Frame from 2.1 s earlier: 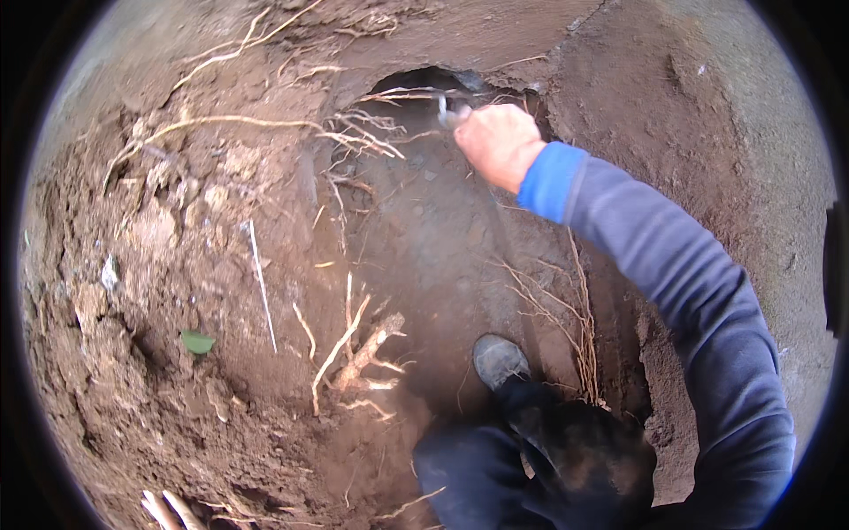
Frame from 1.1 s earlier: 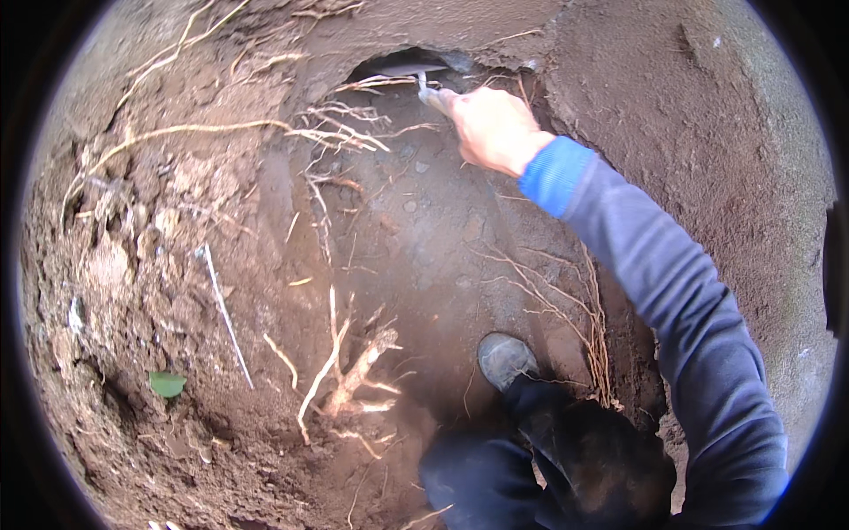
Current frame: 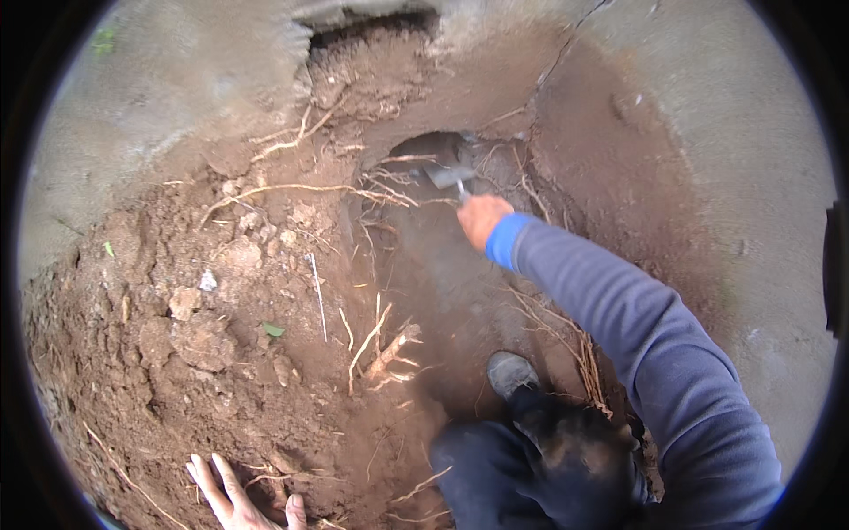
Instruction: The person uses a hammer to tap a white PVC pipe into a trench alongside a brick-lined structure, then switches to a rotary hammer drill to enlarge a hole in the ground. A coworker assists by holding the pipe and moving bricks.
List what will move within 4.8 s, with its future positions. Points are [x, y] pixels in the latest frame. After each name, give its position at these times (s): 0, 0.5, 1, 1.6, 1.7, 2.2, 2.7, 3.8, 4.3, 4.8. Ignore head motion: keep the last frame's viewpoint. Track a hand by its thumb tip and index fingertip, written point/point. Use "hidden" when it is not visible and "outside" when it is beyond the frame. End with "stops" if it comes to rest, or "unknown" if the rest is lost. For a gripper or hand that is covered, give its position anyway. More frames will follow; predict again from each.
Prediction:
steel trowel with wooden handle: [456, 182] [429, 159] [476, 255] [428, 164] [425, 161] [438, 157] [437, 155] [455, 213] [624, 45] hidden
left hand: [296, 494]/[214, 456] [296, 497]/[215, 458] [295, 496]/[215, 459] [296, 494]/[216, 457] [297, 494]/[214, 457] [295, 492]/[217, 455] [293, 490]/[217, 456] [288, 485]/[217, 457] [279, 477]/[202, 461] [357, 517]/[297, 495]
right hand: [468, 223]/[473, 224] [458, 196]/[456, 189] [501, 290]/[498, 278] [434, 184]/[438, 200] [432, 190]/[436, 202] [446, 188]/[453, 197] [461, 151]/[449, 178] [486, 261]/[476, 271] [640, 206]/[625, 197] [793, 113]/[788, 97]

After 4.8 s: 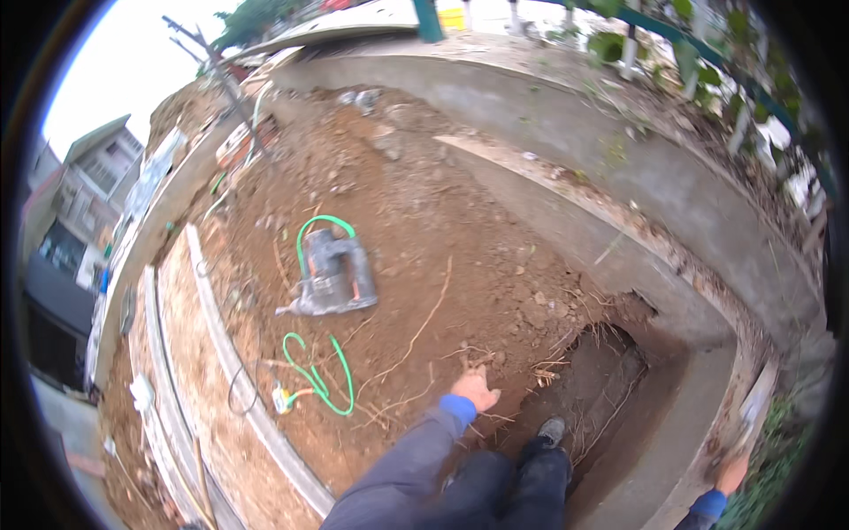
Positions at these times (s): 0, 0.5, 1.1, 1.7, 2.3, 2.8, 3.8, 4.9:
left hand: [494, 394]/[481, 369] outside outside outside outside outside unknown
right hand: [737, 446]/[747, 443] [552, 481]/[567, 460] [446, 447]/[459, 436] outside/[289, 523] [312, 526]/[314, 517] outside outside outside

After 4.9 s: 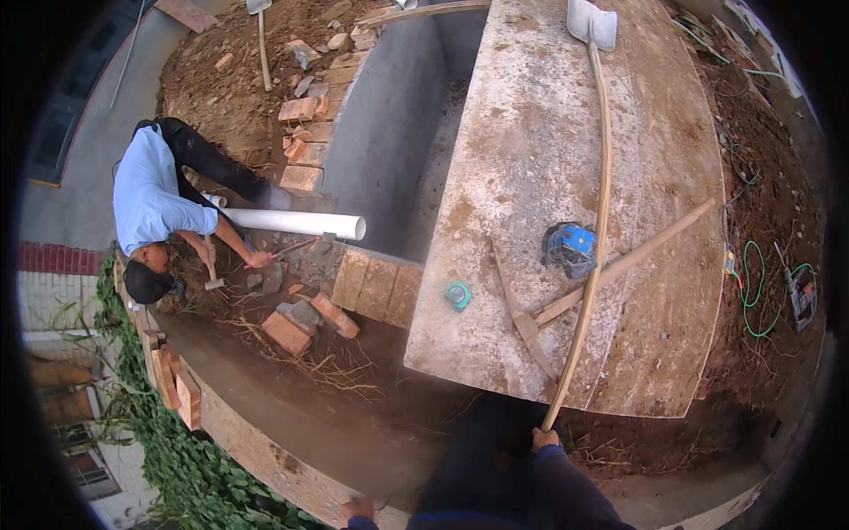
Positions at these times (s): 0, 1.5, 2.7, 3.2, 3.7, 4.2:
long-handled shovel: [604, 212] [666, 161] stops
left hand: [371, 495]/[358, 503] [304, 465]/[298, 464] [285, 440]/[288, 443] [244, 412]/[236, 418] [259, 412]/[256, 420] [242, 409]/[233, 423]
right hand: [532, 431]/[541, 435] [558, 433]/[561, 434] [540, 402]/[544, 399] [480, 407]/[481, 408] [404, 356]/[416, 362] [286, 292]/[293, 268]

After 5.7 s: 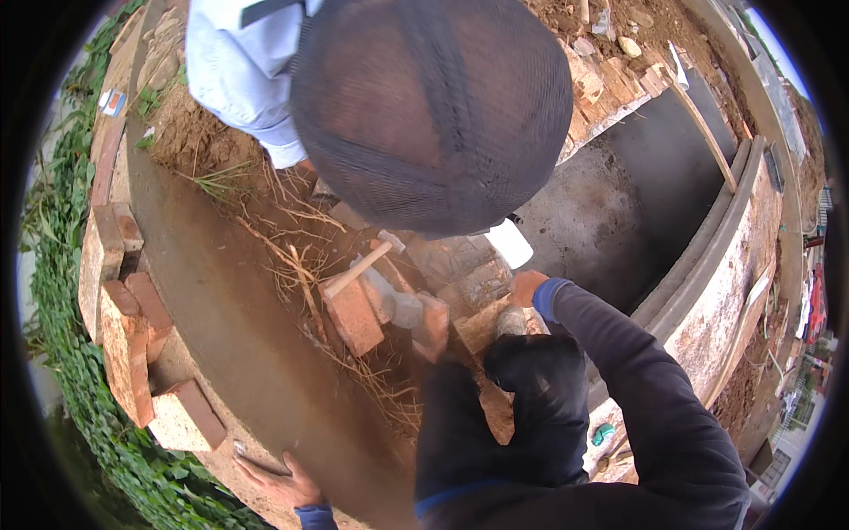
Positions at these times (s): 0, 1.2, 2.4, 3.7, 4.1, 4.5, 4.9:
small hammer with wooden handle: [362, 266] [372, 260] [600, 265] [554, 360] [593, 346] [571, 295] [533, 280]
brick cleaver with red handle: hidden [357, 200] [357, 200] [338, 218] [452, 173] [542, 258] [531, 260]
left hand: [286, 452]/[236, 457] [327, 299]/[323, 277] [495, 251]/[486, 263] [290, 224]/[294, 218] [420, 182]/[420, 186] [529, 264]/[524, 264] [522, 270]/[519, 270]
right hand: [513, 294]/[517, 290] [483, 283]/[484, 272] [590, 291]/[591, 297] [546, 394]/[545, 402] [571, 381]/[573, 387] [562, 299]/[554, 300] [532, 276]/[525, 276]

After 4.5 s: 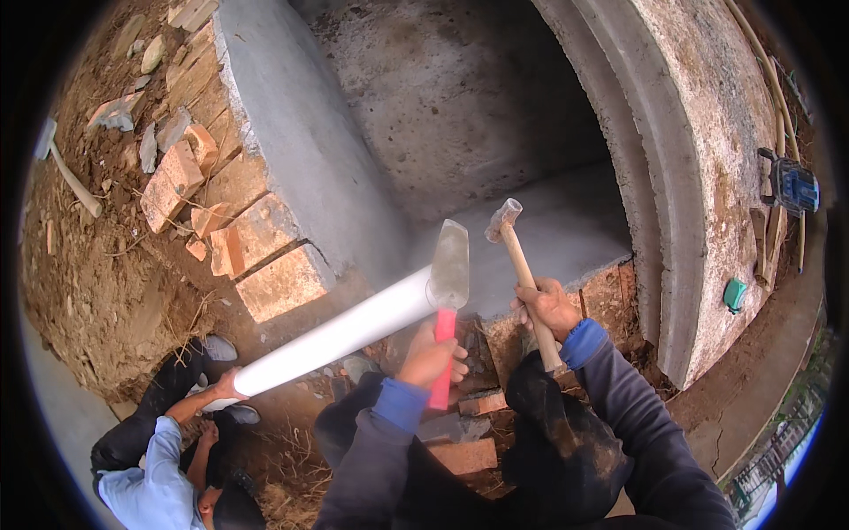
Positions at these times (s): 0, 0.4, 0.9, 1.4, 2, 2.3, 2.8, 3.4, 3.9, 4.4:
small hammer with wooden handle: [521, 268] [483, 271] [485, 278] [559, 212] [531, 234] [546, 221] [571, 225] [557, 248] [568, 254] [566, 266]
long white PVC pipe: [332, 341] [332, 341] [332, 341] [342, 339] [350, 340] [352, 336] [354, 336] [353, 337] [356, 332] [348, 337]
left hand: [451, 340]/[450, 336] [460, 318]/[460, 319] [467, 297]/[474, 312] [462, 296]/[464, 314] [452, 303]/[458, 322] [456, 302]/[462, 321] [456, 303]/[460, 322] [463, 318]/[464, 336] [466, 318]/[465, 333] [466, 314]/[461, 329]
right hand: [521, 290]/[518, 296] [476, 275]/[475, 280] [482, 284]/[481, 289] [537, 226]/[539, 230] [520, 236]/[520, 240] [534, 239]/[535, 243] [553, 243]/[555, 249] [545, 271]/[547, 274] [558, 275]/[564, 278] [545, 299]/[550, 304]

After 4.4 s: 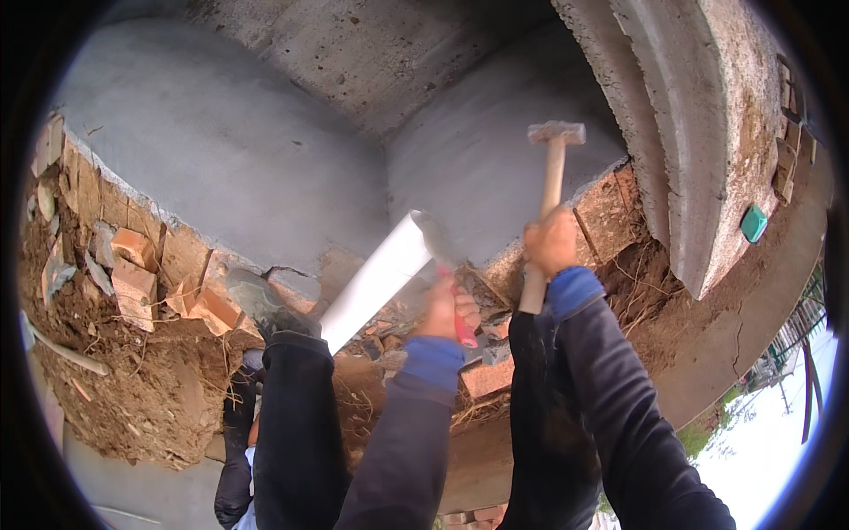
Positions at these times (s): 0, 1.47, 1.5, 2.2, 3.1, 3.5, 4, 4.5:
small hammer with wooden handle: [552, 189] [509, 237] [525, 224] [499, 184] [502, 180] [536, 192] [469, 255] [483, 261]
brick cleaver with red handle: [444, 261] [435, 261] [436, 259] [431, 244] [435, 246] [436, 254] [440, 264] [440, 271]
left hand: [455, 271]/[455, 290] [443, 273]/[448, 293] [444, 272]/[448, 292] [437, 251]/[440, 268] [447, 260]/[445, 278] [445, 269]/[449, 288] [450, 280]/[449, 300] [450, 278]/[451, 300]
right hand: [536, 234]/[542, 237] [529, 271]/[533, 273] [541, 254]/[546, 255] [503, 203]/[515, 199] [509, 197]/[514, 195] [525, 238]/[533, 232] [497, 272]/[513, 262] [506, 291]/[517, 279]

